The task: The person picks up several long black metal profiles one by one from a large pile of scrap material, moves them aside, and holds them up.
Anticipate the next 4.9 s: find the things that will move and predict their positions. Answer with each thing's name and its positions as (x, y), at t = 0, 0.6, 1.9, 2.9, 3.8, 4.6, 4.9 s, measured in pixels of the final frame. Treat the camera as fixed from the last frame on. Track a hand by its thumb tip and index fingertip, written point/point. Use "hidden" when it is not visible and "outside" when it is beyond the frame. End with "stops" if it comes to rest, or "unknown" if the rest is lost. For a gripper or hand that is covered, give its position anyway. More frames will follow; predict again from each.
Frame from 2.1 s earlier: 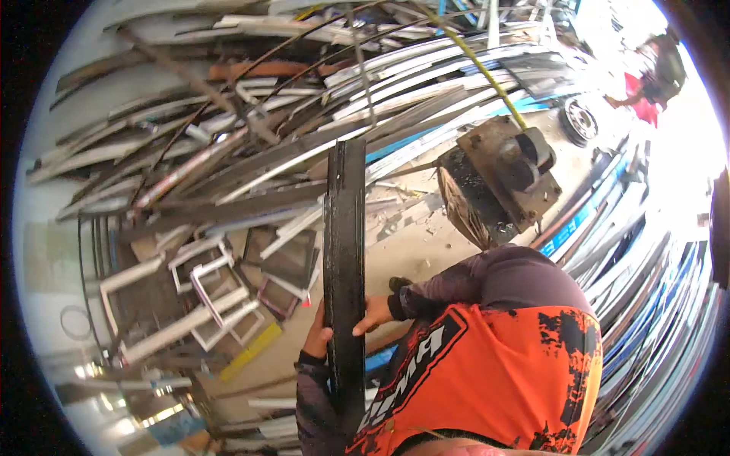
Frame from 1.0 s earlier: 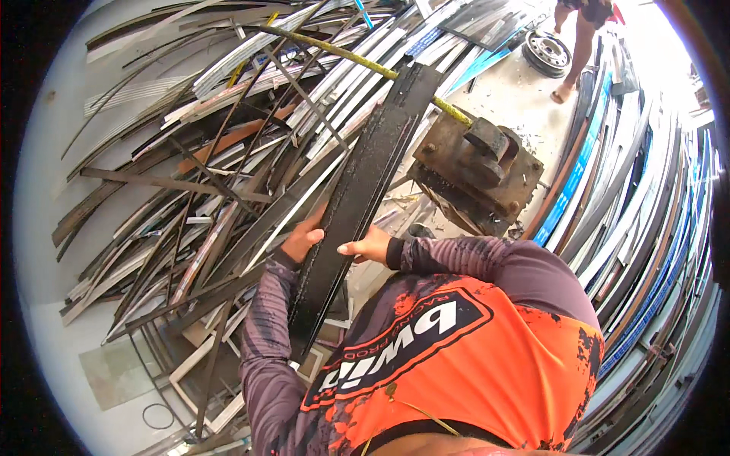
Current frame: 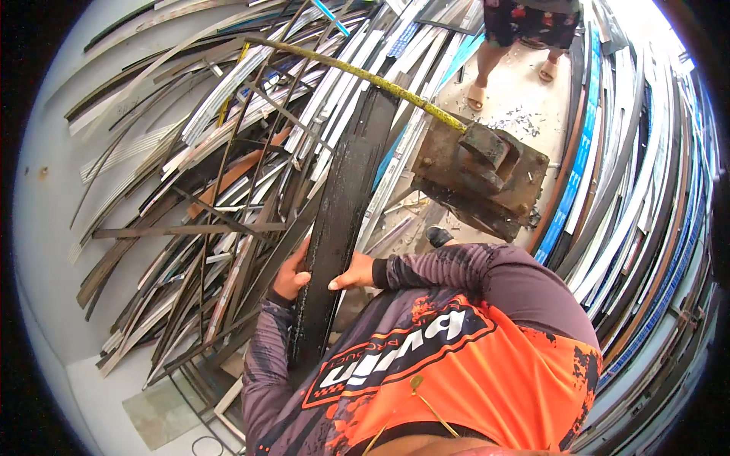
wide black metal profile: (340, 217) (345, 241) (338, 258) (342, 224) (331, 259) (227, 372) (236, 378)
wide black metal profile: (340, 217) (345, 241) (338, 258) (342, 224) (333, 257) (268, 322) (243, 345)
left hand: (309, 275)/(313, 238) (327, 251)/(332, 221) (334, 276)/(338, 266) (355, 249)/(336, 247) (334, 302)/(312, 286) (225, 376)/(215, 358) (226, 388)/(221, 369)
right hand: (330, 284)/(322, 259) (346, 261)/(343, 247) (339, 266)/(340, 264) (345, 226)/(354, 229) (334, 278)/(332, 268) (279, 349)/(273, 319) (275, 372)/(264, 346)

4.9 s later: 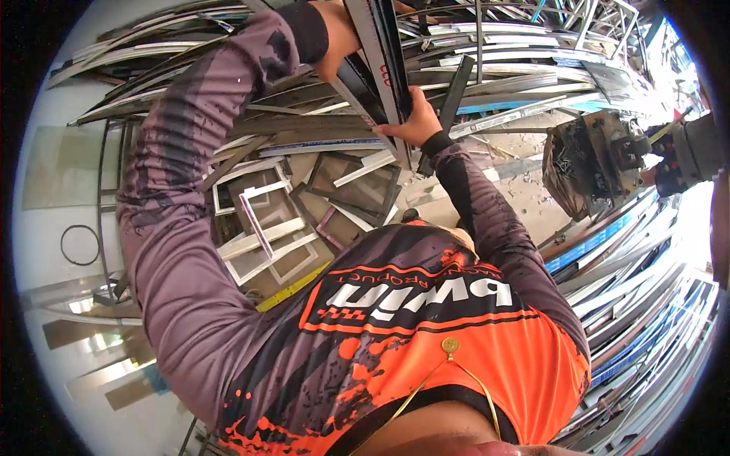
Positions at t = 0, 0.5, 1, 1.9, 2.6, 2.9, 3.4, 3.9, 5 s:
wide black metal profile: (351, 74) (320, 47) (300, 67) (327, 45) (506, 98) (500, 148) (542, 207) (527, 207) (484, 192)
wide black metal profile: (386, 63) (518, 116) (579, 144) (631, 198) hidden hidden hidden hidden hidden
left hand: (307, 73)/(338, 48) (276, 108)/(256, 78) (295, 111)/(298, 105) (360, 107)/(351, 94) (468, 168)/(474, 154) (501, 226)/(511, 201) (506, 221)/(496, 204) (510, 218)/(495, 204) (460, 199)/(454, 193)
right hand: (379, 130)/(404, 91) (474, 118)/(497, 107) (564, 159)/(568, 119) (615, 187)/(616, 176) (499, 136)/(531, 95) (507, 177)/(521, 137) (518, 235)/(525, 203) (553, 319)/(557, 323) (451, 293)/(459, 295)

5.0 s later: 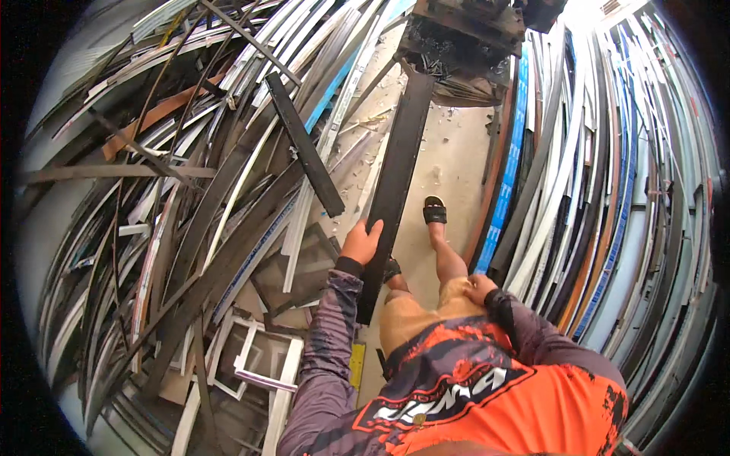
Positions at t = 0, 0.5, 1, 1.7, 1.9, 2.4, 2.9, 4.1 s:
wide black metal profile: (395, 188) (419, 136) (413, 119) (410, 128) (411, 130) (411, 128) (411, 124) (411, 121)
left hand: (381, 221)/(371, 219) (414, 153)/(405, 152) (408, 145)/(397, 147) (403, 149)/(394, 150) (405, 149)/(397, 149) (405, 146)/(397, 148) (407, 140)/(398, 141) (405, 136)/(397, 137)
right hand: (462, 289)/(470, 279) (450, 263)/(455, 255) (421, 125)/(414, 132) (411, 129)/(415, 136) (413, 130)/(417, 135) (412, 129)/(415, 136) (413, 126)/(416, 131) (413, 119)/(420, 128)

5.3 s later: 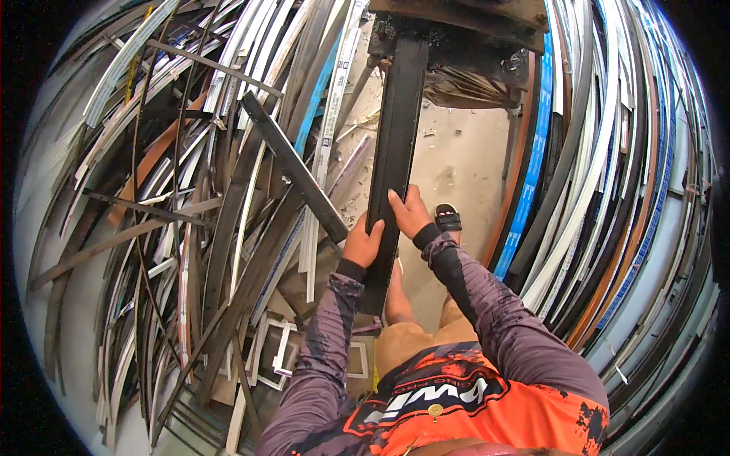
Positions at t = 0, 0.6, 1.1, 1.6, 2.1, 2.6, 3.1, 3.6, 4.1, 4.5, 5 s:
wide black metal profile: (392, 171) (376, 179) (401, 168) (401, 160) (401, 154) (402, 154) (402, 153) (394, 165) (352, 243) (307, 331) (408, 275)
left hand: (381, 221)/(374, 211) (371, 198)/(365, 193) (398, 165)/(388, 159) (399, 152)/(391, 150) (399, 142)/(390, 142) (399, 142)/(391, 142) (398, 142)/(390, 141) (386, 173)/(378, 170) (340, 298)/(327, 273) (236, 359)/(275, 334) (380, 322)/(382, 315)
right hand: (391, 193)/(404, 193) (379, 241)/(392, 234) (389, 239)/(401, 229) (390, 227)/(404, 220) (389, 217)/(403, 214) (390, 216)/(404, 213) (389, 216)/(403, 212) (375, 249)/(387, 236) (349, 293)/(351, 270) (374, 271)/(364, 268) (442, 253)/(437, 239)

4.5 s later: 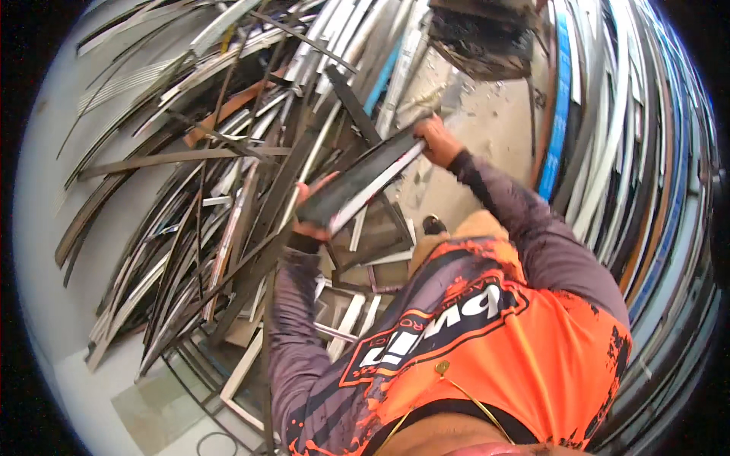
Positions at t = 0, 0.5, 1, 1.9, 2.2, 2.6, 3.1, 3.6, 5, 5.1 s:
wide black metal profile: (367, 177) (446, 160) (473, 143) (483, 124) (486, 120) (486, 116) (488, 116) (486, 113) (486, 118) (489, 119)
left hand: (304, 183)/(341, 175) (423, 195)/(424, 198) (456, 185)/(446, 175) (437, 182)/(429, 176) (476, 154)/(466, 150) (478, 149)/(470, 145) (480, 149)/(471, 145) (475, 144)/(469, 153) (474, 157)/(465, 167) (479, 160)/(470, 170)
right hand: (422, 145)/(416, 135) (470, 140)/(465, 129) (482, 110)/(478, 114) (479, 100)/(500, 93) (477, 96)/(496, 88) (485, 97)/(493, 83) (487, 98)/(493, 83) (485, 94)/(500, 78) stops

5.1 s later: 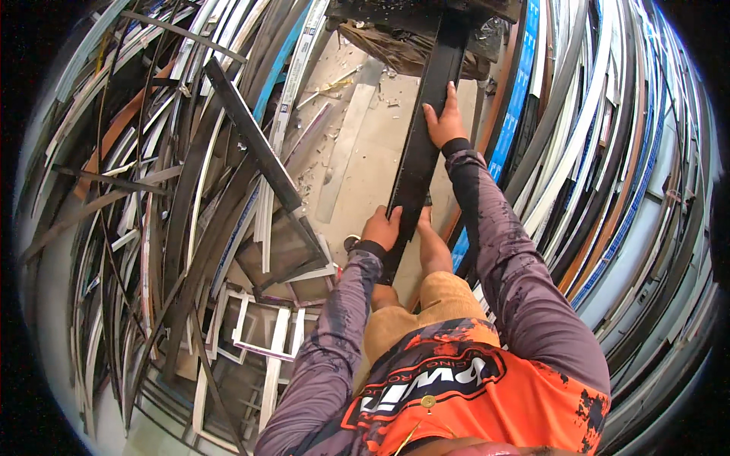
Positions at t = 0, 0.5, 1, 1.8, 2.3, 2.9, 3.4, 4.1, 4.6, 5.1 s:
wide black metal profile: (423, 148) (447, 144) (432, 137) (453, 139) (433, 140) (417, 146) (422, 147) (416, 152) (417, 150) (417, 157)
left hand: (402, 207)/(389, 214) (427, 218)/(407, 214) (409, 211)/(393, 217) (441, 220)/(422, 218) (417, 212)/(401, 216) (391, 205)/(379, 211) (397, 209)/(384, 214) (391, 205)/(381, 210) (394, 200)/(385, 206) (393, 205)/(386, 208)
right hand: (429, 105)/(458, 82) (445, 108)/(469, 81) (434, 106)/(460, 80) (454, 106)/(474, 79) (441, 100)/(467, 77) (424, 97)/(456, 74) (428, 101)/(459, 77) (422, 97)/(453, 73) (428, 89)/(460, 67) (424, 97)/(455, 75)

